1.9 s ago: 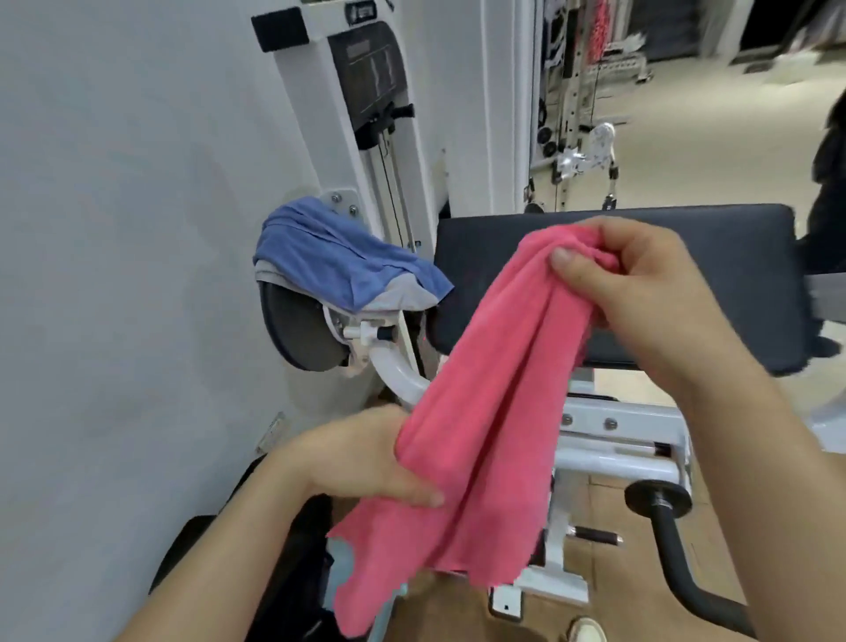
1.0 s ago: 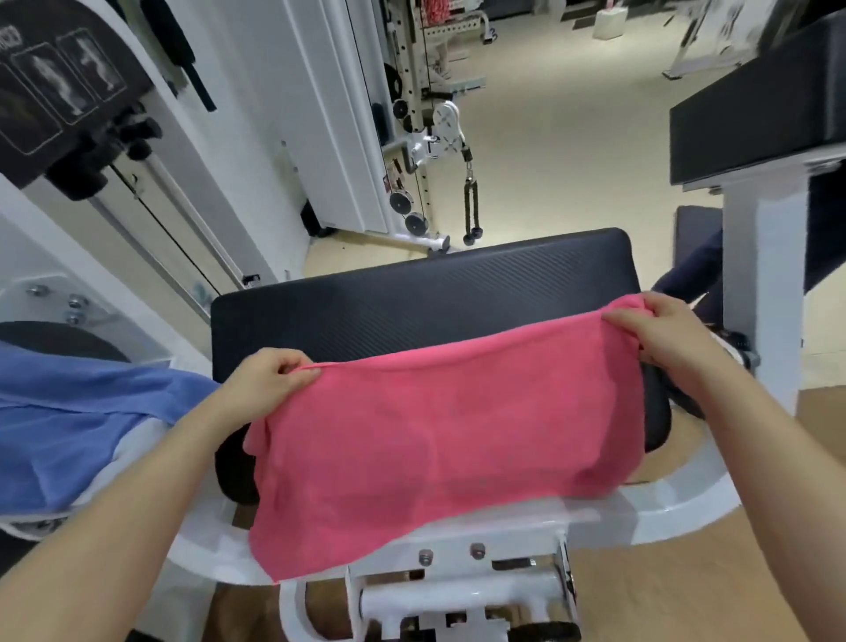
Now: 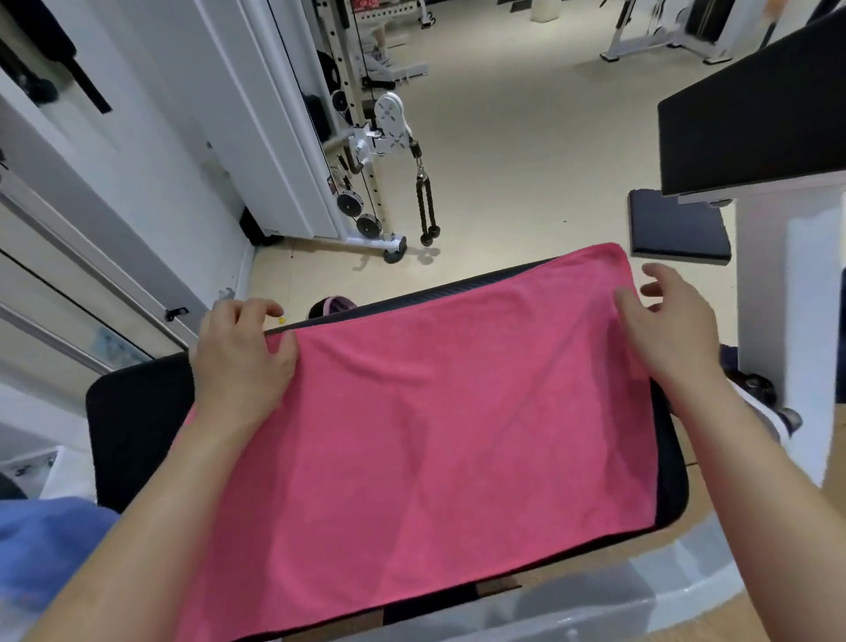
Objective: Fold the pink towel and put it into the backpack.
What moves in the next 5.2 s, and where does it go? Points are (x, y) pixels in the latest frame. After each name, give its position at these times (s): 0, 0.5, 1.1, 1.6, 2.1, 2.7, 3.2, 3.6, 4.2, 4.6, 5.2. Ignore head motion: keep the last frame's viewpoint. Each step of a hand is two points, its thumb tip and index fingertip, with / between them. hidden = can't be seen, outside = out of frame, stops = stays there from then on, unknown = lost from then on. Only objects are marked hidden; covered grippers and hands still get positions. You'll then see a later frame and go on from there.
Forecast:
pink towel: (436, 443) (441, 427) (452, 417) (447, 431) (447, 431) (434, 434) (361, 456) (350, 453) (289, 486) (308, 500) (368, 486)
left hand: (287, 333)/(280, 317) (586, 295)/(602, 263) (576, 316)/(605, 257) (637, 350)/(632, 290) (412, 490)/(425, 467) (207, 619)/(207, 600) (194, 626)/outside (186, 636)/(188, 601) outside/(106, 579) (54, 517)/(72, 470) (157, 392)/(144, 397)
right hand: (620, 286)/(638, 266) (627, 452)/(628, 444) (693, 458)/(704, 456) (614, 485)/(648, 433) (581, 497)/(599, 423) (164, 457)/(169, 432) (146, 376)/(126, 383) (148, 367)/(150, 369) (105, 574)/(144, 502) (204, 577)/(188, 575) (183, 615)/(193, 622)

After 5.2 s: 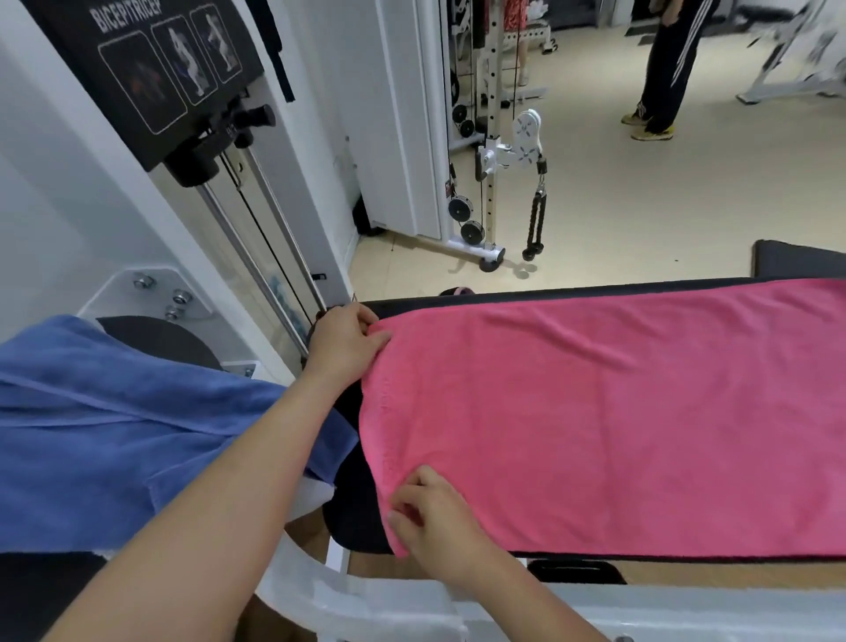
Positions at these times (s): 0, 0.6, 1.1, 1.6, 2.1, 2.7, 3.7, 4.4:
pink towel: (615, 430) (737, 454) (769, 420) (736, 425) (743, 430) outside (652, 619) (567, 427)
left hand: (390, 325)/(381, 326) (527, 300)/(547, 260) outside outside/(837, 283) (844, 282)/(835, 277) (687, 286)/(732, 272) (432, 460)/(435, 444) (435, 315)/(434, 307)
right hand: (393, 509)/(397, 518) (663, 528)/(663, 527) outside outside outside outside (821, 464)/(825, 464) (672, 295)/(665, 288)

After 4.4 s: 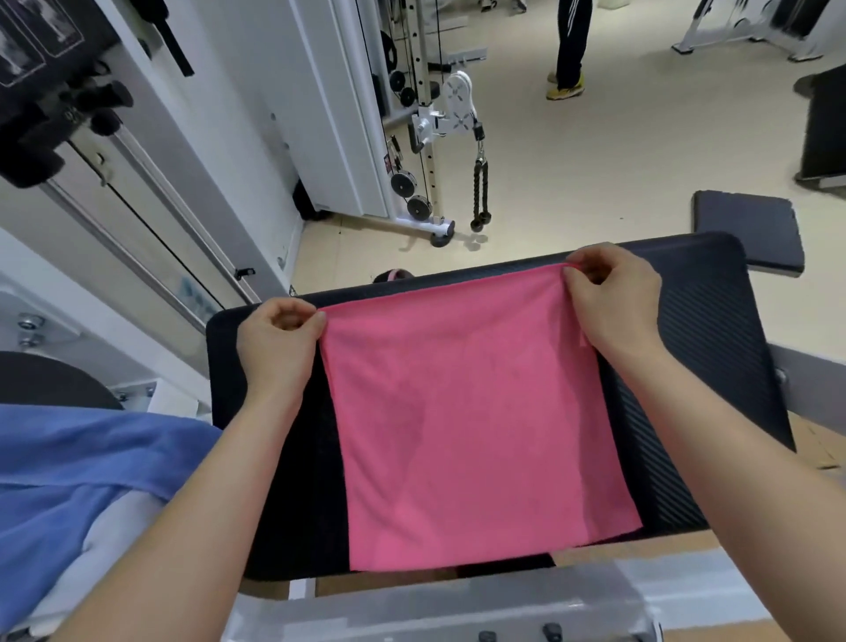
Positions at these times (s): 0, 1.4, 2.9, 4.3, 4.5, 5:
pink towel: (469, 424) (467, 398) (483, 454) (455, 383) (455, 386) (466, 381)
left hand: (324, 314)/(316, 308) (364, 528)/(353, 538) (358, 599)/(373, 598) (335, 348)/(321, 330) (469, 389)/(459, 345) (453, 385)/(442, 328)
right hand: (572, 267)/(565, 260) (603, 442)/(617, 412) (649, 571)/(645, 556) (563, 298)/(567, 299) (562, 297)/(569, 299) (487, 376)/(486, 327)

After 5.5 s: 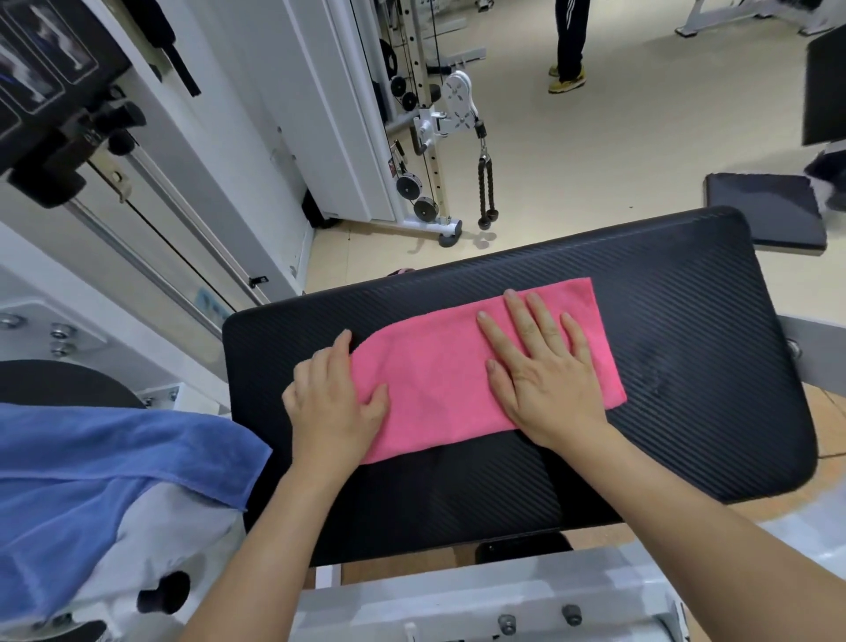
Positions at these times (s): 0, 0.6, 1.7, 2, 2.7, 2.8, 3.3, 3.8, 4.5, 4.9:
pink towel: (476, 371) (480, 371) (523, 390) (522, 386) (520, 381) (518, 381) (515, 377) (515, 379) (549, 464) (483, 384)
left hand: (381, 381)/(347, 337) (353, 395)/(322, 379) (534, 407)/(578, 303) (537, 341)/(532, 289) (556, 327)/(524, 323) (556, 328)/(519, 327) (536, 368)/(545, 354) (531, 401)/(525, 346) (556, 441)/(544, 358) (459, 441)/(473, 397)
right hand: (493, 359)/(488, 311) (494, 359)/(487, 312) (541, 381)/(526, 362) (549, 375)/(525, 356) (574, 377)/(588, 341) (578, 381)/(595, 339) (549, 376)/(575, 338) (554, 399)/(593, 366) (553, 436)/(550, 409) (538, 416)/(491, 408)

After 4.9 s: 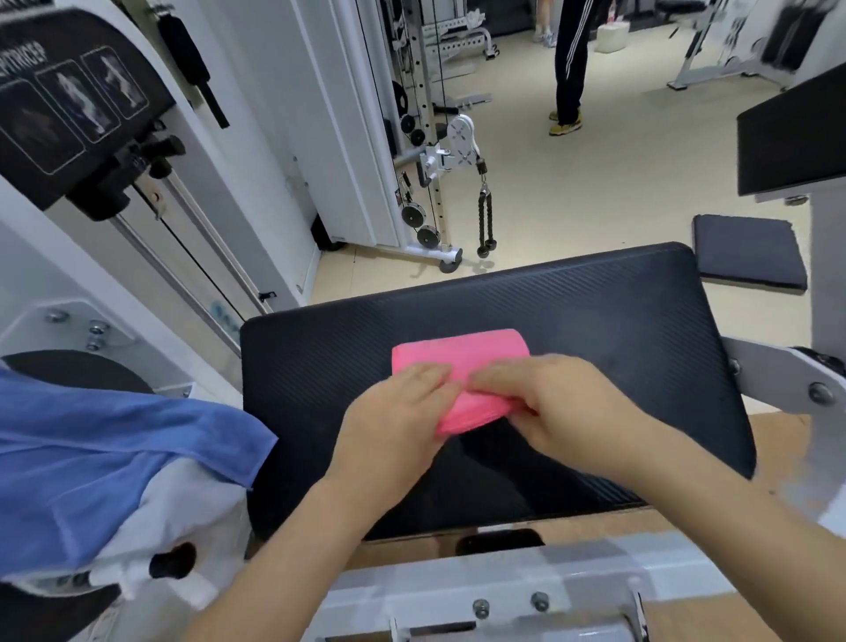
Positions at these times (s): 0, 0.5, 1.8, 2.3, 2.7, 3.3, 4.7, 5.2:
pink towel: (460, 377) (478, 493) (475, 457) (471, 455) (468, 454) outside outside outside
left hand: (440, 427)/(453, 389) (468, 574)/(474, 513) (482, 486)/(481, 440) (459, 488)/(478, 439) (449, 480)/(454, 445) outside outside outside
right hand: (504, 403)/(466, 397) (520, 535)/(500, 513) (505, 431)/(523, 425) (523, 483)/(503, 436) (532, 475)/(496, 437) outside outside outside

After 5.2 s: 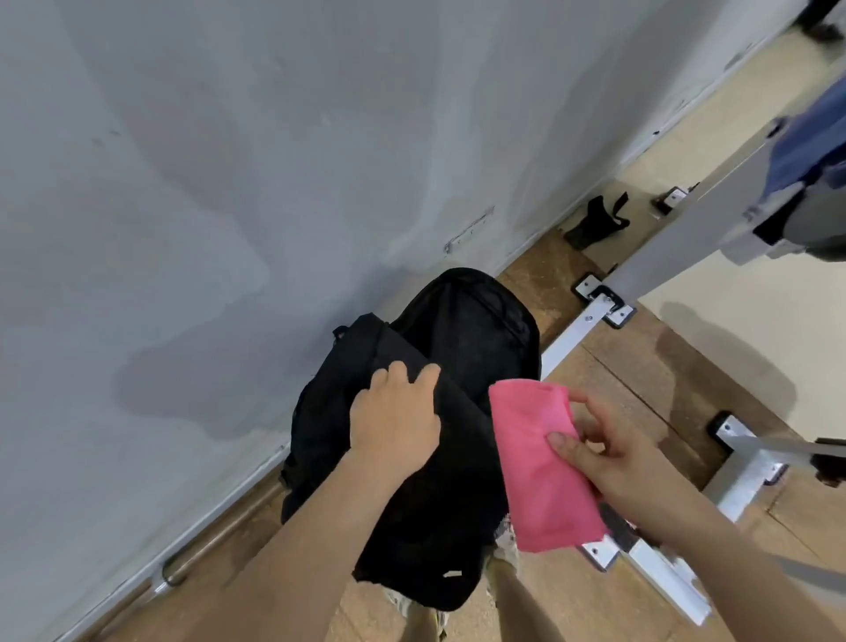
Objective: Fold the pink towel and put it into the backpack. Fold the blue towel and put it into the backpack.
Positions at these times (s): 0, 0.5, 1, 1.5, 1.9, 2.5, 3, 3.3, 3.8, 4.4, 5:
pink towel: (545, 463) (471, 370) (399, 424) (419, 395) (430, 373) (454, 386) hidden hidden hidden hidden hidden
blue towel: (809, 146) (809, 146) (809, 146) (809, 146) (809, 146) (809, 146) (809, 146) (809, 146) (809, 146) outside outside
black backpack: (416, 437) (435, 424) (446, 420) (438, 429) (431, 425) (429, 437) stops
left hand: (428, 397)/(434, 352) (391, 423)/(370, 434) (360, 464)/(361, 446) (437, 431)/(424, 388) (433, 443)/(416, 383) (425, 407)/(435, 385) outside unknown
right hand: (543, 434)/(538, 399) (475, 356)/(471, 334) (396, 413)/(396, 393) (415, 391)/(407, 391) (424, 393)/(425, 408) (526, 384)/(504, 376) outside unknown

